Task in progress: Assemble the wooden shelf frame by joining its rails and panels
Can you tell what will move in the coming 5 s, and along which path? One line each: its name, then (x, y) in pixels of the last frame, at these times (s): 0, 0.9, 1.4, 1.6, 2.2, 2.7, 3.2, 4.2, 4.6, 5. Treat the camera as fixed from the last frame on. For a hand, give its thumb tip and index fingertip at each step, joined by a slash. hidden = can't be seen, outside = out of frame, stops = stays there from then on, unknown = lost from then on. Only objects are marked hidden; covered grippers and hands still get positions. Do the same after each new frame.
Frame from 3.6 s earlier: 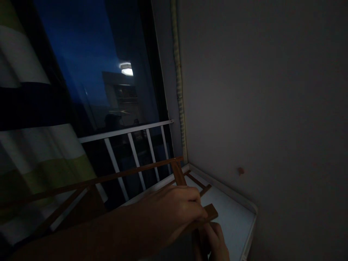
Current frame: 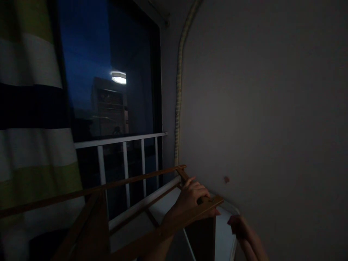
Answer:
wooden shelf panel: (201, 233) (199, 235) (198, 235) (198, 236) (198, 237) (199, 238) (198, 244) (195, 227) (198, 235) (199, 241)
wooden shelf frame: (98, 225) (91, 239) (89, 238) (88, 237) (89, 236) (88, 238) (84, 242) (71, 260) outside outside
left hand: (220, 219)/(209, 204) (224, 221)/(209, 204) (223, 219)/(208, 203) (222, 218)/(208, 203) (222, 217)/(206, 205) (222, 218)/(209, 202) (223, 222)/(209, 196) (236, 233)/(225, 229) (249, 210)/(255, 214) (234, 213)/(245, 226)
right hand: (244, 234)/(236, 220) (212, 192)/(212, 190) (211, 195)/(214, 195) (211, 195)/(215, 195) (210, 195)/(215, 195) (212, 195)/(213, 197) (212, 198)/(211, 199) (217, 198)/(207, 196) (215, 197)/(207, 193) (214, 199)/(205, 193)

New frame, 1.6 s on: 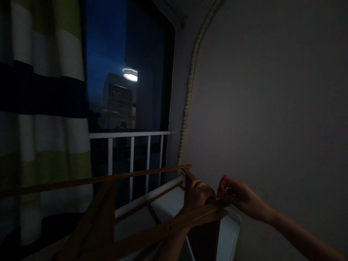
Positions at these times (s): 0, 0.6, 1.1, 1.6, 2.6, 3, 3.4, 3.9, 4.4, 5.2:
wooden shelf panel: (203, 233) (203, 234) (204, 236) (203, 241) (202, 224) (205, 232) (207, 237) (203, 244) (201, 231) (204, 238)
wooden shelf frame: (102, 220) (104, 219) (102, 220) (99, 223) (90, 238) (87, 238) (84, 243) (80, 247) (84, 241) (88, 236)
small metal hex key: hidden (218, 199) (217, 197) (216, 198) hidden hidden hidden (224, 203) (224, 195) (224, 198)
left hand: (230, 219)/(214, 203) (230, 218)/(212, 205) (228, 219)/(215, 203) (230, 223)/(216, 196) (244, 235)/(233, 230) (259, 213)/(264, 218) (243, 214)/(254, 229) (248, 212)/(256, 231) (210, 220)/(199, 208) (228, 215)/(219, 202)
right hand: (219, 195)/(223, 196) (219, 195)/(224, 196) (220, 195)/(222, 197) (220, 198)/(220, 199) (225, 199)/(215, 196) (223, 198)/(214, 192) (222, 200)/(213, 193) (229, 204)/(224, 206) (231, 199)/(226, 202) (229, 198)/(226, 205)

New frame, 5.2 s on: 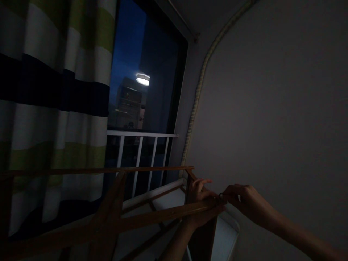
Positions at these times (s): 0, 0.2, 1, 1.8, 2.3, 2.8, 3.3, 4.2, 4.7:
wooden shelf panel: (202, 228) (202, 229) (201, 233) (202, 234) (200, 234) (201, 238) (202, 226) (201, 230) (202, 225)
wooden shelf frame: (110, 212) (110, 213) (110, 213) (111, 212) (107, 214) (107, 219) (117, 201) (113, 203) (116, 199)
right hand: (226, 196)/(223, 201) (226, 196)/(223, 201) (226, 195)/(222, 202) (226, 196)/(223, 202) (227, 197)/(228, 205) (225, 196)/(224, 204) (215, 192)/(215, 194) (227, 196)/(228, 201) (216, 194)/(222, 206)

